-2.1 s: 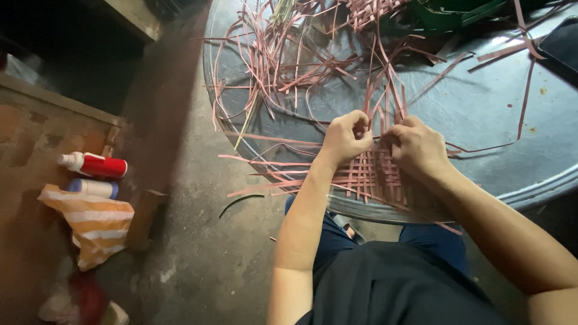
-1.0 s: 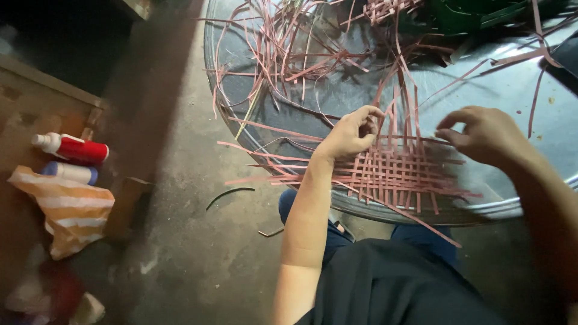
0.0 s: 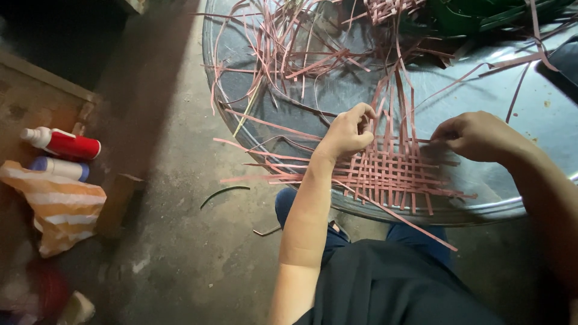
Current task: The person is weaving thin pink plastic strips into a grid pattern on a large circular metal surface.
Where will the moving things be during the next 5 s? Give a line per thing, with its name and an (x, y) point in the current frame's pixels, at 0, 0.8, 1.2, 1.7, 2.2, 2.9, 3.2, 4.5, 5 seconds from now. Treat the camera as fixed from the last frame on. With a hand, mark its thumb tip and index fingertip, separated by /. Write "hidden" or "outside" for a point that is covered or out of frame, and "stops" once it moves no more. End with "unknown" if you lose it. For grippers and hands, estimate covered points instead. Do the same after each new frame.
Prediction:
left hand: (364, 133)/(374, 122) (364, 131)/(370, 117) (365, 130)/(371, 121) (364, 123)/(365, 123) (376, 112)/(370, 108) (371, 108)/(371, 105) (375, 108)/(368, 108) (364, 136)/(369, 129) (360, 136)/(363, 131)
right hand: (444, 143)/(433, 143) (377, 143)/(372, 134) (379, 146)/(374, 136) (377, 141)/(374, 135) (375, 145)/(375, 137) (376, 144)/(378, 139) (377, 147)/(377, 138) (375, 142)/(372, 139) (380, 138)/(374, 137)

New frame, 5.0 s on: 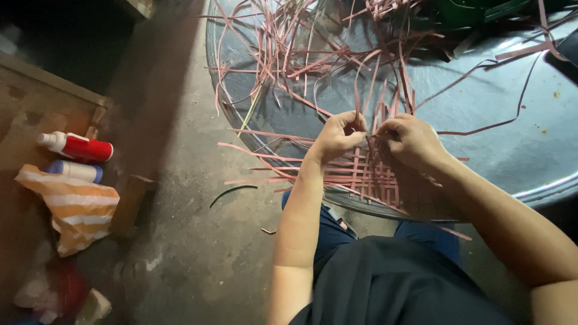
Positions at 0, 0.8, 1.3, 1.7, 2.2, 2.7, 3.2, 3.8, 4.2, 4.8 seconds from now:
woven pink strip mat: (379, 172) (380, 170) (391, 167) stops
long pink plastic strip: (471, 132) (467, 132) (465, 134) (447, 132) (436, 132) (425, 135) (420, 130) (428, 128) (427, 128) (424, 125)
left hand: (363, 135)/(366, 129) (368, 136)/(371, 128) (369, 132)/(368, 134) (370, 133)/(373, 133) (372, 131)/(371, 130) (376, 133)/(362, 133) (376, 131)/(363, 128) (372, 130)/(359, 125) stops
right hand: (385, 136)/(378, 135) (380, 137)/(376, 134) (460, 140)/(458, 135) (430, 134)/(430, 136) (445, 132)/(444, 132) (442, 135)/(442, 137) (417, 128)/(432, 130) (458, 129)/(462, 131) (444, 142)/(444, 140) (456, 133)/(449, 127)

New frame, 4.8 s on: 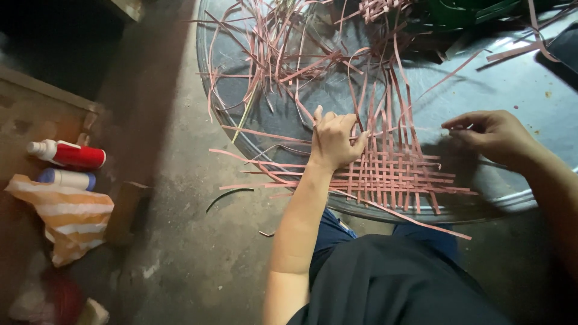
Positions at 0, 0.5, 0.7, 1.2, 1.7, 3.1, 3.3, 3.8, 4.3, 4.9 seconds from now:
woven pink strip mat: (387, 170) (386, 168) (385, 167) (386, 169) (387, 167) (385, 168) (381, 166) (382, 162) (383, 166) (382, 153)
long pink plastic strip: (420, 127) (410, 133) (408, 132) (405, 133) (391, 134) (370, 137) (370, 137) hidden hidden hidden
left hand: (365, 134)/(352, 129) (367, 134)/(354, 129) (369, 133)/(353, 132) (375, 134)/(353, 135) (375, 134)/(353, 133) (367, 122)/(353, 133) (362, 120)/(354, 129) (362, 112)/(360, 117) (372, 140)/(369, 118) (377, 147)/(369, 119)
right hand: (452, 135)/(445, 129) (425, 139)/(415, 136) (419, 135)/(415, 134) (446, 135)/(446, 138) (419, 134)/(414, 133) (413, 175)/(413, 156) (372, 219)/(368, 171) (403, 197)/(394, 176) (397, 221)/(395, 210) (375, 201)/(370, 196)

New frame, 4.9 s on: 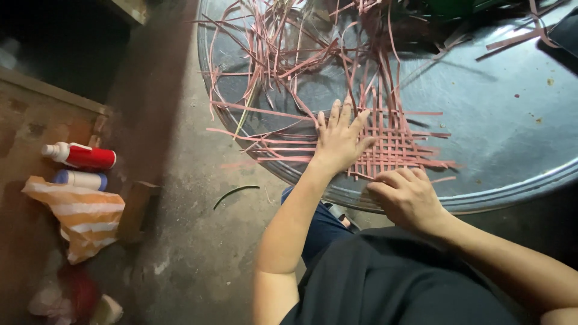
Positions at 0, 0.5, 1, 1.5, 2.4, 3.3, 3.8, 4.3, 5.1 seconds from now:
woven pink strip mat: (379, 144) (377, 140) (372, 139) (367, 141) (366, 139) (371, 141) (372, 142) (373, 143) (367, 145)
left hand: (375, 139)/(366, 111) (371, 131)/(361, 105) (336, 112)/(338, 103) (335, 112)/(344, 105) (331, 117)/(339, 113) (362, 127)/(361, 109) (362, 130)/(365, 111) (362, 128)/(363, 116) (324, 119)/(327, 110)
right hand: (372, 193)/(368, 187) (377, 144)/(379, 119) (370, 144)/(369, 115) (369, 146)/(369, 115) (369, 146)/(375, 112) (391, 134)/(398, 109) (385, 134)/(391, 110) (382, 135)/(390, 115) (380, 134)/(391, 118)

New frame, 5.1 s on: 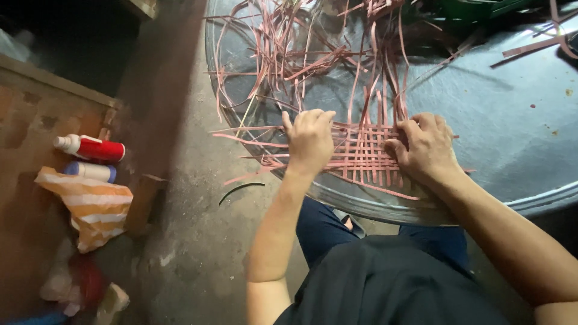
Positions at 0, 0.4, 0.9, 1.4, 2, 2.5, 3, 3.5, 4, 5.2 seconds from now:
woven pink strip mat: (374, 153) (373, 154) (379, 152) (384, 150) (382, 138) stops
left hand: (330, 125)/(334, 117) (350, 125)/(349, 123) (389, 145)/(393, 131) (392, 153)/(405, 132) (397, 138)/(396, 116) (398, 139)/(398, 115) (403, 142)/(397, 115) (406, 153)/(399, 115) (408, 152)/(399, 113) (403, 155)/(400, 119)
right hand: (387, 142)/(400, 126) (389, 141)/(400, 125) (395, 141)/(400, 127) (417, 115)/(414, 115) (419, 104)/(424, 103) (419, 166)/(421, 157) (412, 171)/(414, 157) (412, 176)/(409, 160) (418, 141)/(409, 123) (408, 143)/(411, 125)

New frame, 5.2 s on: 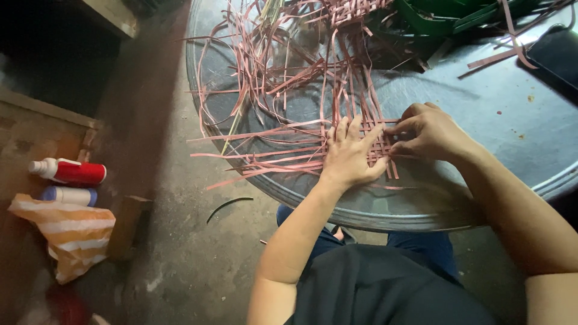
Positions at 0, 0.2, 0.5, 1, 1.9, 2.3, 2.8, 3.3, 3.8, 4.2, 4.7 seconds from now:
left hand: (383, 163)/(378, 129) (385, 163)/(377, 135) (394, 175)/(377, 131) (386, 171)/(375, 131) (382, 169)/(373, 132) (381, 170)/(371, 134) (382, 171)/(371, 144) (381, 171)/(371, 147) (380, 168)/(370, 143) (338, 138)/(344, 122) (351, 128)/(354, 119)
right hand: (388, 151)/(389, 134) (387, 151)/(390, 135) (386, 148)/(388, 134) (385, 150)/(385, 136) (383, 149)/(385, 127) (391, 142)/(382, 124) (387, 137)/(375, 131) (384, 136)/(377, 130) (390, 117)/(387, 109) (393, 119)/(387, 111) (376, 137)/(367, 128)

